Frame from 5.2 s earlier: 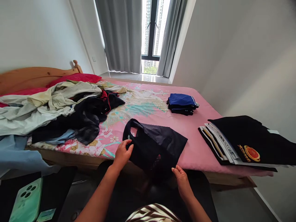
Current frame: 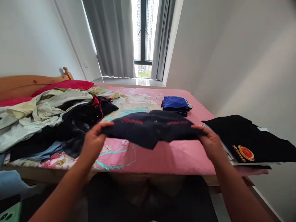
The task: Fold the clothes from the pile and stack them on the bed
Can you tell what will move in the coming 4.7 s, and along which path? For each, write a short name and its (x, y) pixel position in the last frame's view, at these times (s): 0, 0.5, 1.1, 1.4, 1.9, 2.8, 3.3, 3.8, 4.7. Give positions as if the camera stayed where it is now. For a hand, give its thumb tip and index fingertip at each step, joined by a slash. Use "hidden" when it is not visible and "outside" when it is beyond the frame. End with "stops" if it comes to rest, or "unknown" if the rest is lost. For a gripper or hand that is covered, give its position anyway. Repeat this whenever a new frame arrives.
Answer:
dark navy vest with round green badge: (153, 127) (150, 150) (149, 149) (149, 149) (148, 147) (151, 145) (151, 145) (151, 147) (151, 148)
left hand: (111, 143)/(116, 134) (122, 165)/(125, 164) (147, 134)/(149, 131) (149, 132)/(152, 129) stops
right hand: (196, 135)/(191, 128) (179, 157)/(176, 154) (150, 137)/(152, 136) (151, 137)/(153, 135) (154, 135)/(154, 135) stops

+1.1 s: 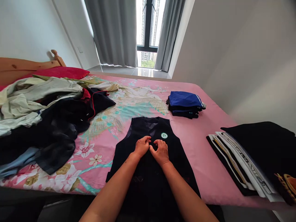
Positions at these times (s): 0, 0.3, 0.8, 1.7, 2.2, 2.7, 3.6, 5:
left hand: (148, 141)/(151, 136) (151, 138)/(155, 134) (151, 140)/(156, 131) (152, 139)/(157, 135) (152, 139)/(157, 134) (153, 139)/(157, 133) (152, 140)/(156, 133) (153, 141)/(158, 138)
right hand: (152, 146)/(155, 144) (154, 145)/(156, 143) (157, 143)/(157, 143) stops

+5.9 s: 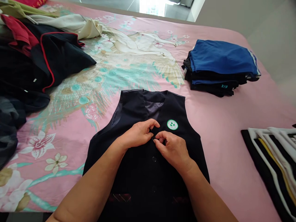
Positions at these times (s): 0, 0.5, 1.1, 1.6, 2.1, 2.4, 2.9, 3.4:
dark navy vest with round green badge: (149, 162) (149, 159) (149, 156) (148, 157) (144, 168) (142, 186) (143, 182) (142, 175)
left hand: (150, 135)/(159, 128) (154, 123)/(157, 120) (151, 116)/(149, 109) (100, 145)/(100, 140) (71, 173)/(81, 159) outside/(71, 206) outside/(67, 199) outside/(69, 217)
right hand: (157, 140)/(157, 139) (160, 135)/(160, 136) (171, 120)/(169, 119) (206, 147)/(204, 144) (207, 183)/(200, 181) outside outside/(209, 205) outside/(209, 206)

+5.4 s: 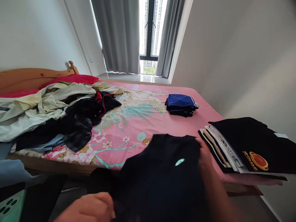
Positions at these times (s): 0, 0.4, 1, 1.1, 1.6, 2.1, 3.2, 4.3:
dark navy vest with round green badge: (162, 182) (163, 170) (158, 149) (158, 149) (158, 147) (159, 141) (160, 139) (160, 146)

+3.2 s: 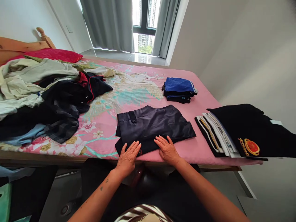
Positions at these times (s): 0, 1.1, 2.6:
dark navy vest with round green badge: (155, 128) (155, 135) (154, 136)
left hand: (131, 159)/(142, 145) (135, 147)/(137, 139) (137, 138)/(138, 128)
right hand: (160, 149)/(154, 141) (139, 117)/(136, 114) (144, 127)/(141, 124)

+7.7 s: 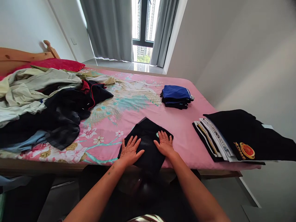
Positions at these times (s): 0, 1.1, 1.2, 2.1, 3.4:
dark navy vest with round green badge: (146, 146) (146, 150) (145, 152) (150, 137) (153, 143)
left hand: (143, 149)/(141, 138) (147, 172)/(145, 162) (142, 176)/(142, 167) (133, 141)/(134, 135) (137, 135)/(138, 137)
right hand: (154, 139)/(158, 131) (164, 159)/(162, 157) (168, 160)/(165, 157) (174, 140)/(171, 136) (171, 139)/(169, 137)

